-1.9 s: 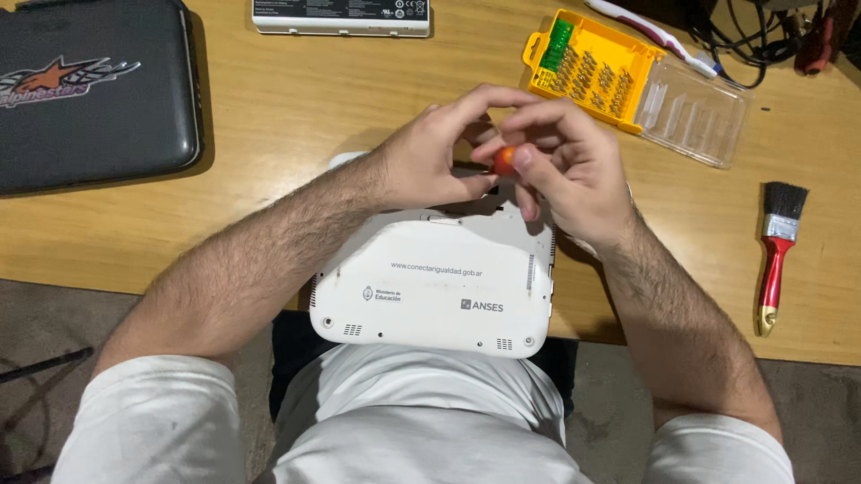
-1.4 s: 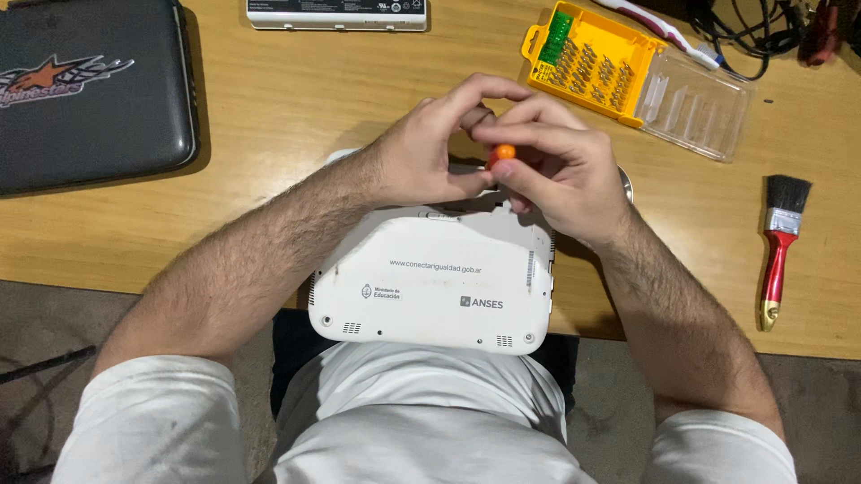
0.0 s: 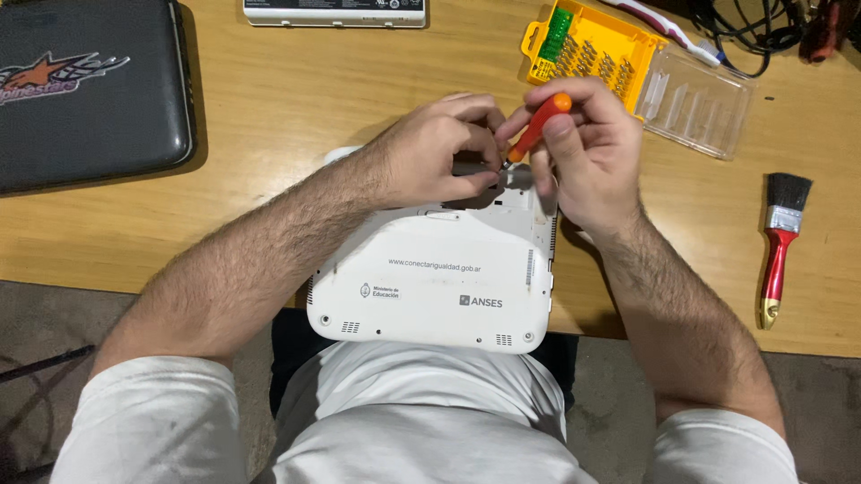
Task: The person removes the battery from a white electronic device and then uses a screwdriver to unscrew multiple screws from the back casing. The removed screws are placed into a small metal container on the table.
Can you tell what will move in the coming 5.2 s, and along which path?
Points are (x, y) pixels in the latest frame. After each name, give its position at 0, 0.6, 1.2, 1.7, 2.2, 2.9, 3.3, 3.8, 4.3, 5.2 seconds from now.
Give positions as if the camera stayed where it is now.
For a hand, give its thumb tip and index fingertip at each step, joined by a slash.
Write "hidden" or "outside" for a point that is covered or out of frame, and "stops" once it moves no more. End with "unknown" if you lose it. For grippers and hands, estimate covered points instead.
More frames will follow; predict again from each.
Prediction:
red and orange screwdriver: (534, 130) (616, 124) (478, 144) (464, 154) (458, 154) (454, 148) (454, 145) (454, 154) (452, 155) (457, 149)
left hand: (493, 176)/(494, 175) (578, 199)/(581, 172) (436, 158)/(448, 157) (425, 163)/(445, 164) (447, 162)/(467, 152) (459, 169)/(492, 87) (451, 162)/(486, 78) (470, 173)/(483, 83) (459, 163)/(483, 94) (473, 174)/(486, 89)
right hand: (554, 113)/(535, 101) (647, 84)/(616, 82) (472, 145)/(479, 127) (454, 160)/(452, 143) (452, 163)/(477, 145) (474, 140)/(470, 132) (472, 138)/(477, 127) (459, 158)/(456, 135) (462, 149)/(451, 134) (453, 163)/(472, 133)

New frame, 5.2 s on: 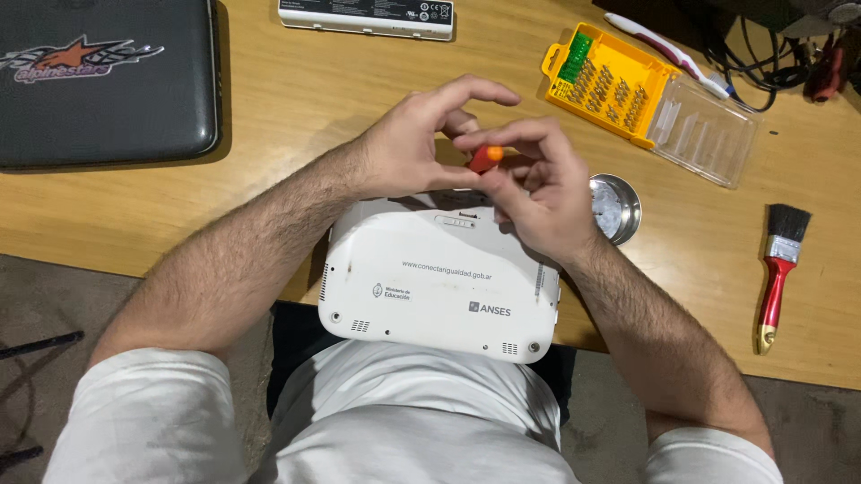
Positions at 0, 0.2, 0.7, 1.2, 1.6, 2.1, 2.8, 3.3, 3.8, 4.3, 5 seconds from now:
red and orange screwdriver: (484, 159) (481, 155) (486, 159) (512, 150) (547, 150) (624, 175) (578, 133) (576, 141) (566, 149) (617, 135) (564, 253)
white netbook: (443, 258) (443, 258) (443, 258) (443, 258) (443, 258) (443, 258) (443, 258) (446, 259) (438, 255) (413, 224) (416, 198)
left hand: (495, 184)/(516, 104) (469, 173)/(519, 105) (496, 184)/(510, 103) (451, 180)/(476, 169) (482, 189)/(480, 184) (599, 194)/(589, 199) (414, 162)/(422, 162) (395, 161)/(413, 158) (431, 171)/(435, 161) (387, 121)/(428, 131) (461, 193)/(480, 171)
right hand: (480, 172)/(499, 145) (501, 154)/(480, 126) (477, 170)/(474, 138) (524, 148)/(512, 120) (561, 146)/(553, 119) (641, 164)/(614, 129) (577, 111)/(579, 101) (571, 123)/(569, 123) (562, 133)/(561, 123) (618, 113)/(614, 108) (536, 265)/(544, 221)

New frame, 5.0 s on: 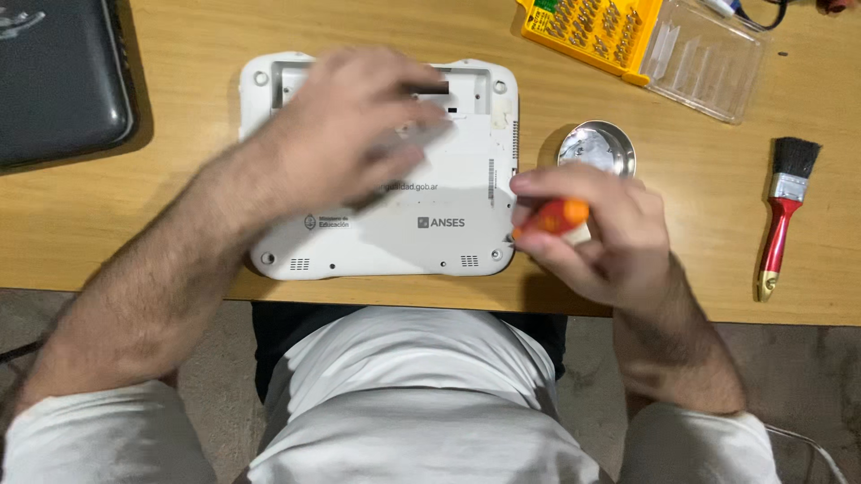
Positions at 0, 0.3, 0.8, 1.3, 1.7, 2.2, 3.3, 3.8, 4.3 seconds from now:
red and orange screwdriver: (548, 221) (557, 253) (542, 264) (533, 263) (533, 265) (523, 269) (538, 259) (532, 261) (531, 266)
left hand: (427, 156)/(446, 127) (457, 274)/(523, 185) (458, 284)/(522, 195) (460, 280)/(522, 195) (459, 279)/(523, 195) (457, 280)/(522, 197) (509, 275)/(511, 260) (512, 291)/(518, 264) (495, 264)/(514, 270)
right hand: (516, 235)/(522, 184) (543, 261)/(610, 266) (515, 269)/(565, 261) (504, 270)/(562, 260) (497, 288)/(563, 263) (515, 294)/(530, 261) (532, 275)/(513, 262) (531, 291)/(515, 249) (531, 277)/(529, 260)

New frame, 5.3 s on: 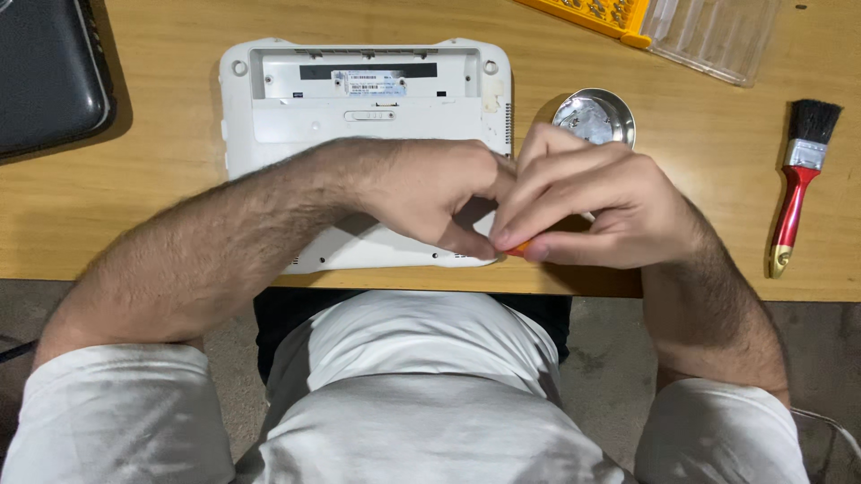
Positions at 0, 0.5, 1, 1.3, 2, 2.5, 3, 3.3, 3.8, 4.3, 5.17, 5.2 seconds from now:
red and orange screwdriver: (517, 247) (512, 241) (507, 252) (513, 238) (521, 226) (519, 232) (516, 240) (518, 245) (520, 237) (524, 245) (526, 240) (528, 237)
left hand: (495, 258)/(516, 247) (495, 261)/(475, 251) (492, 263)/(526, 264) (503, 266)/(491, 251) (477, 251)/(491, 232) (482, 255)/(498, 235) (475, 249)/(498, 250) (490, 258)/(502, 251) (504, 256)/(515, 251) (490, 255)/(511, 249) (501, 258)/(505, 248) (501, 258)/(500, 246)
right hand: (523, 258)/(498, 244) (523, 256)/(517, 233) (508, 272)/(500, 242) (513, 270)/(488, 224) (516, 252)/(489, 203) (512, 260)/(490, 216) (507, 272)/(480, 232) (507, 269)/(477, 238) (516, 259)/(481, 225) (513, 265)/(483, 238) (515, 288)/(488, 224) (517, 297)/(491, 217)

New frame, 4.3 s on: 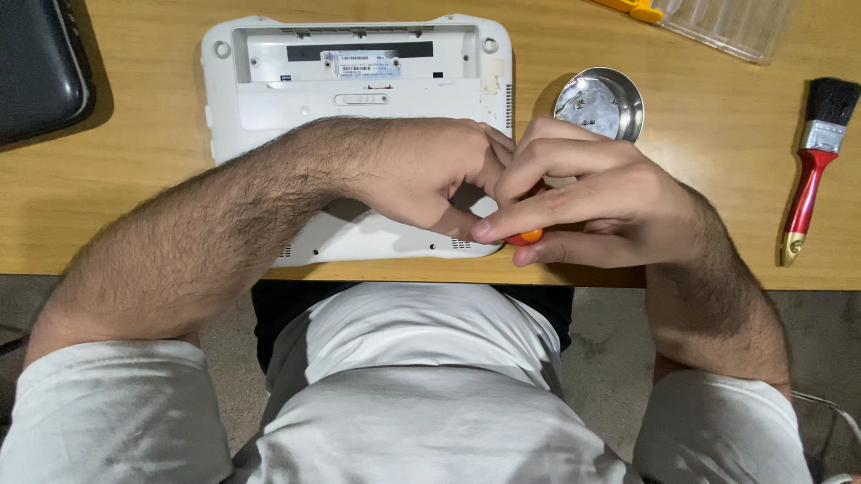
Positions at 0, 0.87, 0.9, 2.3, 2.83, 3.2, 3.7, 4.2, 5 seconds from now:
red and orange screwdriver: (523, 237) (526, 232) (527, 228) (519, 227) (545, 210) (680, 153) (659, 138) (488, 228) (447, 263)
left hand: (488, 246)/(511, 240) (500, 249)/(504, 238) (500, 249)/(499, 236) (476, 252)/(494, 226) (506, 236)/(501, 226) (566, 168)/(552, 160) (556, 111)/(561, 103) (410, 239)/(455, 177) (415, 262)/(448, 214)
right hand: (512, 258)/(480, 230) (515, 281)/(485, 215) (516, 290)/(488, 207) (505, 262)/(486, 223) (523, 247)/(516, 190) (678, 179)/(660, 102) (650, 158)/(634, 92) (477, 264)/(471, 212) (427, 281)/(421, 246)

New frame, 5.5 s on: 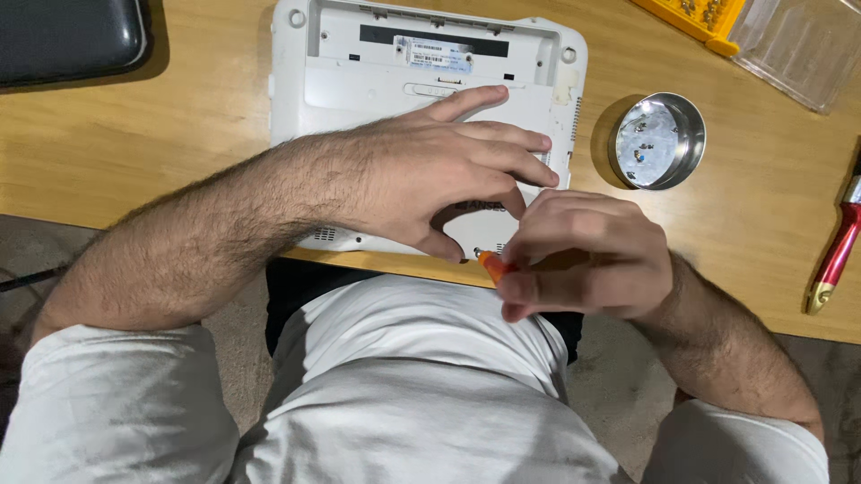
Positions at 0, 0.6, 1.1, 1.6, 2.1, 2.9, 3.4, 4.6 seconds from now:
red and orange screwdriver: (498, 270) (503, 268) (500, 264) (495, 270) (498, 287) (509, 273) (503, 272) (519, 289)
left hand: (457, 269)/(505, 224) (455, 264)/(507, 220) (455, 268)/(506, 219) (455, 268)/(511, 216) (440, 257)/(512, 218) (522, 296)/(599, 185) (499, 272)/(601, 190) (516, 287)/(607, 194)
right hand: (490, 300)/(499, 282) (492, 279)/(503, 262) (508, 300)/(500, 282) (524, 342)/(497, 304) (489, 325)/(474, 288) (504, 291)/(480, 273) (515, 273)/(500, 264) (506, 310)/(490, 295)

